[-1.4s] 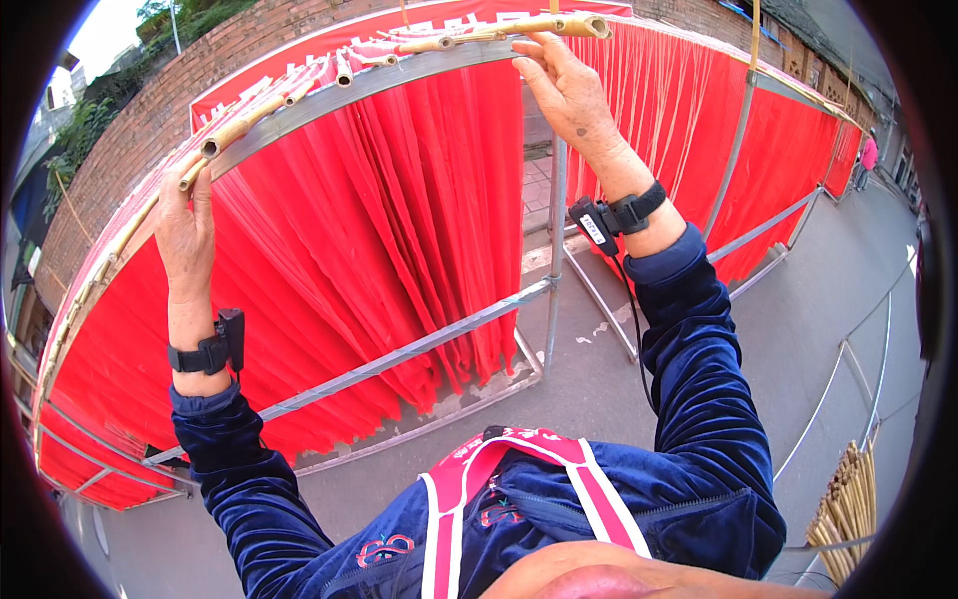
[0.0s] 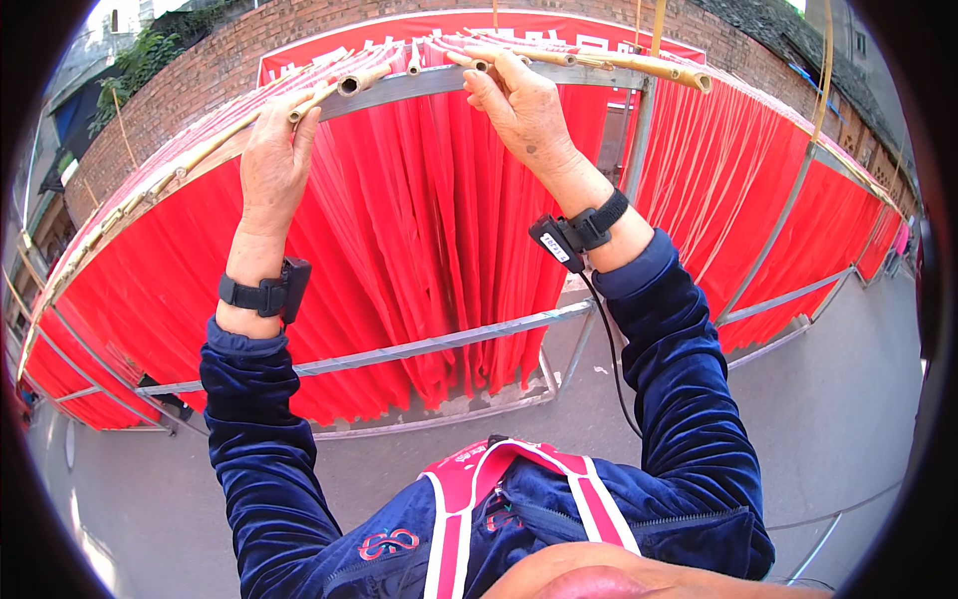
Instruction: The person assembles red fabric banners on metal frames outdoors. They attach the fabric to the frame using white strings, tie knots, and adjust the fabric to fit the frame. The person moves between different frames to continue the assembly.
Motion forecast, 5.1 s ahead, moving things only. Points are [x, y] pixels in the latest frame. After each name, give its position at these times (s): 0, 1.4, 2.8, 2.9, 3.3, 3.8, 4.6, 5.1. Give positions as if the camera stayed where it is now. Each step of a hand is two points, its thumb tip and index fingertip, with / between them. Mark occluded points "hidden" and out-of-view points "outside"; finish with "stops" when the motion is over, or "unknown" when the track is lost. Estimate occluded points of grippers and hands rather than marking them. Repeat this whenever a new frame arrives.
left hand: [317, 112]/[309, 93] [315, 107]/[309, 90] [285, 130]/[255, 112] [305, 180]/[280, 164] [504, 239]/[504, 223] [511, 140]/[513, 125] [493, 209]/[494, 203] [488, 205]/[479, 207]
right hand: [464, 80]/[466, 53] [571, 81]/[586, 52] [601, 358]/[596, 358] [617, 370]/[611, 369] [645, 400]/[640, 398] [647, 354]/[641, 352] [512, 204]/[507, 191] [519, 196]/[514, 187]

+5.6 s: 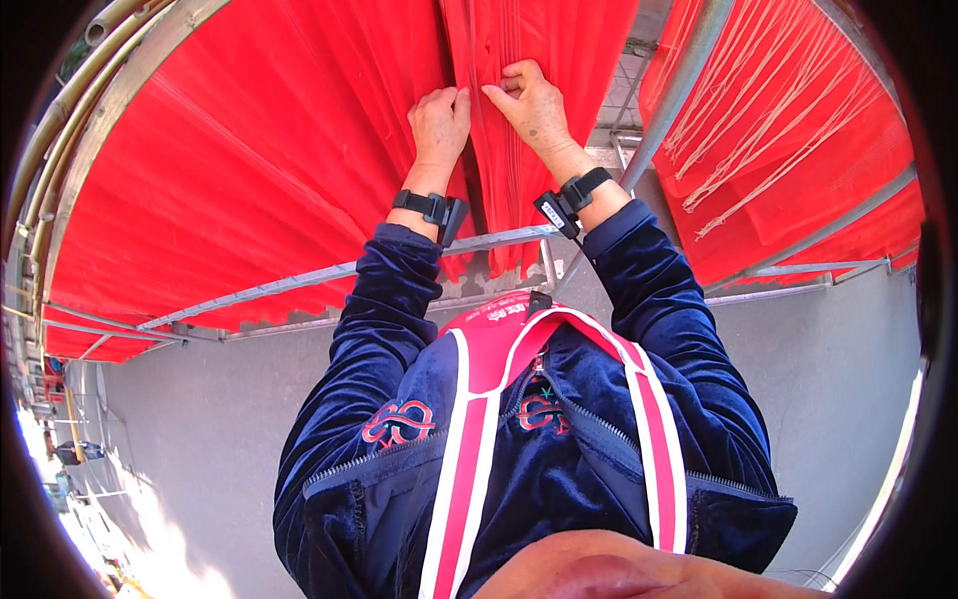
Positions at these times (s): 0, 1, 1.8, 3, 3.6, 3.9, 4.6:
red fabric sheet with loose threads: [486, 127] [474, 128] [455, 90] [454, 44] [454, 44] hidden hidden
bunch of white strings: [766, 157] [766, 157] [766, 157] [766, 157] [766, 157] [766, 157] [704, 58]
left hand: [467, 91]/[458, 99] [431, 93]/[426, 100] [407, 120]/[401, 132] [516, 161]/[516, 170] [699, 183]/[690, 189] [678, 152]/[669, 159] [665, 67]/[665, 74]
right hand: [491, 85]/[506, 80] [515, 80]/[530, 87] [514, 111]/[514, 115] [667, 218]/[656, 221] [683, 219]/[677, 217] [723, 154]/[732, 159] [701, 78]/[699, 88]

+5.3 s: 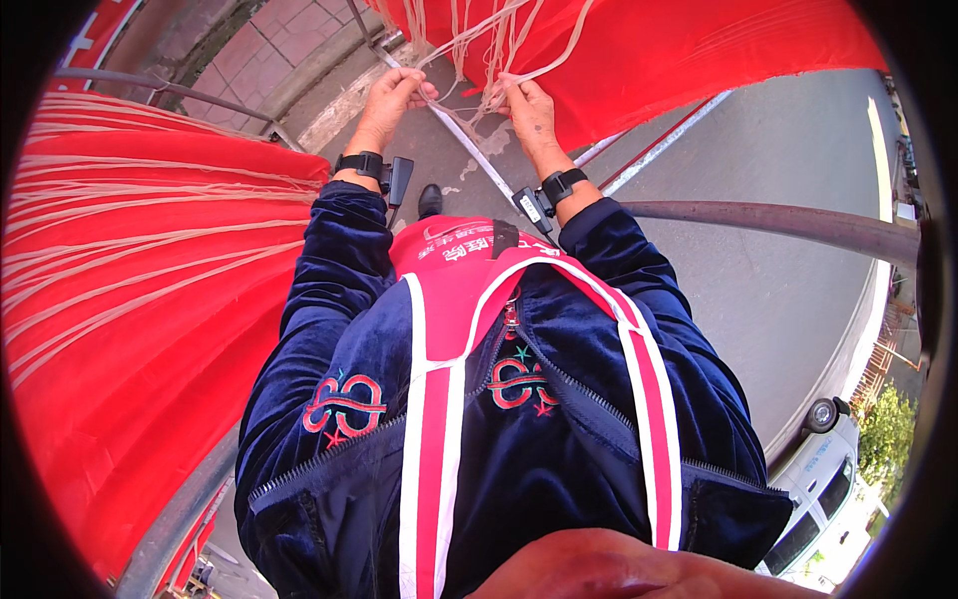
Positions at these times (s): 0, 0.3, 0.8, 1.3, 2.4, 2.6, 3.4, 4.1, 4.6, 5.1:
bunch of white strings: [476, 67] [462, 97] [460, 101] [496, 36] [546, 43] [544, 30] [552, 33] [548, 39] [543, 33] [539, 37]
left hand: [417, 75]/[424, 77] [379, 72]/[383, 71] [338, 38]/[340, 35] [416, 56]/[418, 56] [618, 47]/[622, 45] [609, 43]/[609, 48] [608, 46]/[609, 50] [617, 67]/[618, 63] [607, 55]/[607, 53] [605, 55]/[603, 54]
right hand: [507, 80]/[497, 79] [559, 89]/[548, 78] [598, 86]/[583, 67] [569, 100]/[557, 89] [545, 129]/[532, 125] [554, 127]/[543, 121] [609, 70]/[614, 55] [621, 66]/[622, 64] [643, 68]/[635, 63] [591, 76]/[589, 69]

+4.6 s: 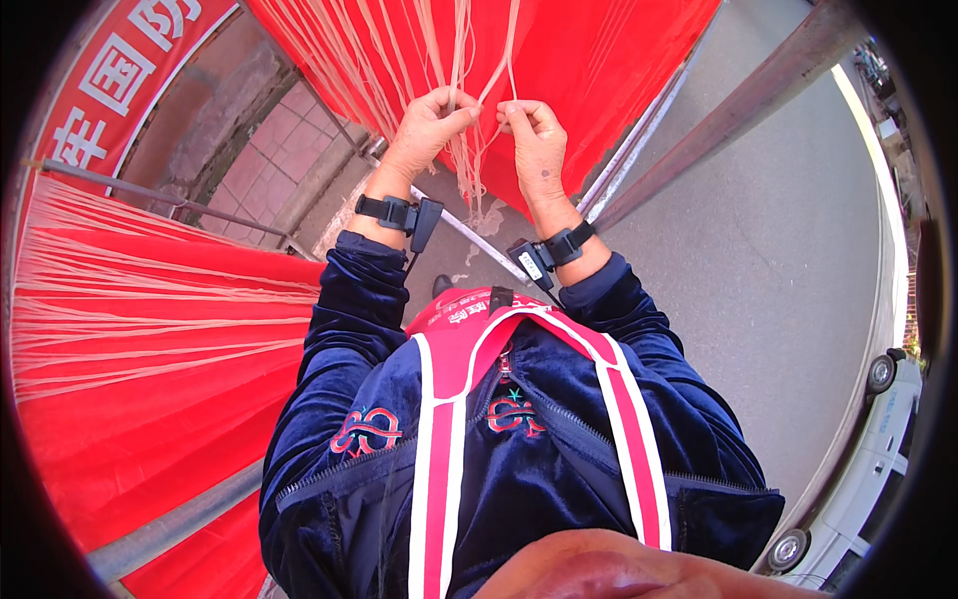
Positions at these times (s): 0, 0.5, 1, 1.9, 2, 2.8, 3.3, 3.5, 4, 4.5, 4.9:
bunch of white strings: [467, 105] [470, 110] [507, 108] [470, 140] [470, 140] [401, 117] [448, 150] [427, 179] [382, 156] [334, 160] [537, 68]
left hand: [473, 109]/[477, 107] [476, 110]/[478, 109] [476, 121]/[477, 119] [472, 146]/[474, 143] [466, 141]/[469, 140] [388, 108]/[388, 111] [464, 172]/[461, 158] [462, 197]/[459, 193] [379, 179]/[379, 184] [342, 178]/[338, 182] [443, 212]/[441, 202]
right hand: [513, 105]/[506, 103] [479, 133]/[478, 128] [478, 134]/[481, 135] [498, 128]/[495, 127] [510, 126]/[508, 125] [526, 128]/[522, 129] [482, 173]/[480, 161] [474, 192]/[472, 186] [505, 213]/[505, 216] [513, 176]/[511, 172] [491, 190]/[503, 194]

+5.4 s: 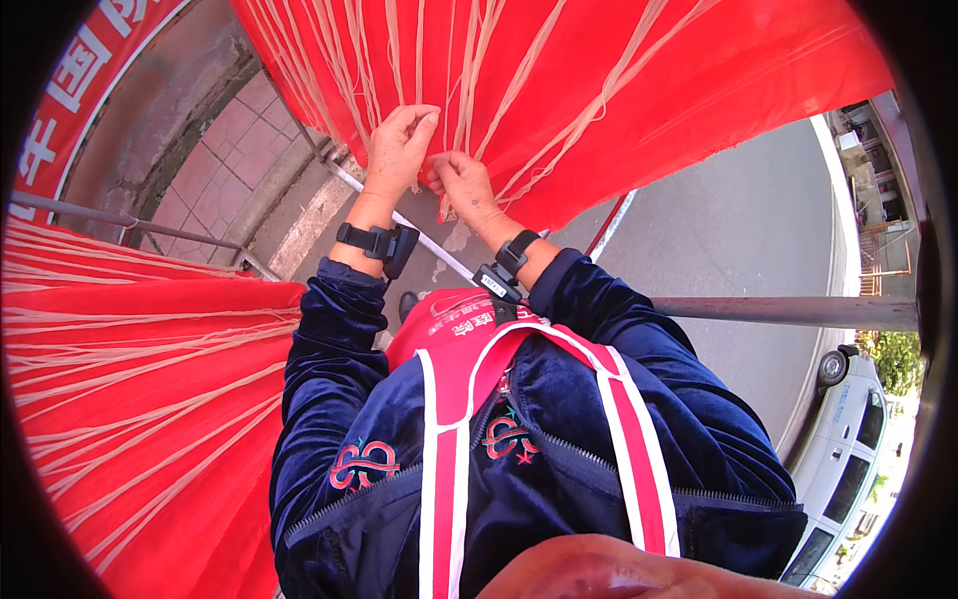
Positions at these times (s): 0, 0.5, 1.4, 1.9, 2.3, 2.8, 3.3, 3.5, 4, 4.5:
bunch of white strings: [486, 105] [486, 105] [543, 198] [543, 253] [541, 257] [540, 237] [541, 224] [532, 215] [520, 266] [514, 241]
left hand: [428, 120]/[430, 113] [442, 141]/[443, 122] [556, 224]/[565, 207] [560, 273]/[569, 272] [562, 273]/[569, 273] [557, 264]/[566, 260] [563, 241]/[569, 243] [555, 225]/[563, 226] [523, 288]/[539, 291] [524, 251]/[529, 258]
right hand: [436, 161]/[426, 162] [601, 116]/[619, 98] [572, 216]/[579, 205] [565, 280]/[574, 271] [561, 281]/[568, 273] [556, 270]/[561, 263] [580, 305]/[582, 298] [601, 366]/[604, 359] [528, 295]/[535, 286] [564, 344]/[568, 333]

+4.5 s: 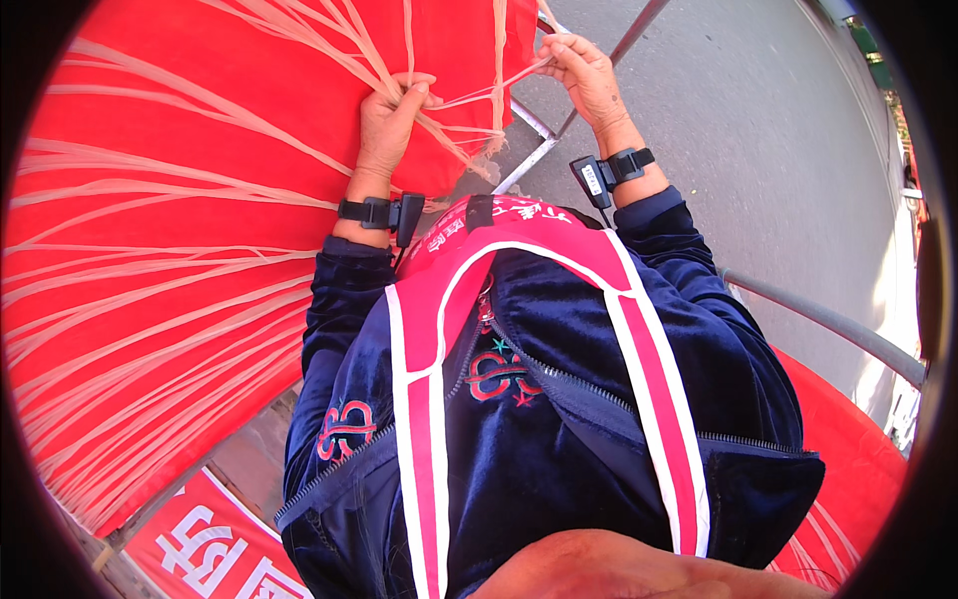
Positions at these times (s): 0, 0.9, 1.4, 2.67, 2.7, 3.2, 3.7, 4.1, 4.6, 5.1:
bunch of white strings: [401, 97] [417, 101] [439, 96] [428, 99] [424, 99] [382, 115] [366, 124] [419, 139] [410, 149] [353, 183]
left hand: [420, 85]/[431, 80] [449, 101]/[452, 89] [477, 94]/[482, 89] [462, 94]/[463, 92] [459, 94]/[461, 92] [401, 119]/[403, 125] [392, 119]/[400, 121] [446, 147]/[448, 144] [442, 174]/[440, 176] [377, 193]/[378, 197]
right hand: [558, 46]/[544, 40] [539, 85]/[526, 75] [490, 107]/[480, 98] [499, 88]/[493, 84] [505, 82]/[499, 79] [603, 12]/[596, 9] [643, 12]/[635, 11] [520, 76]/[517, 71] [463, 182]/[452, 177] [582, 94]/[580, 91]

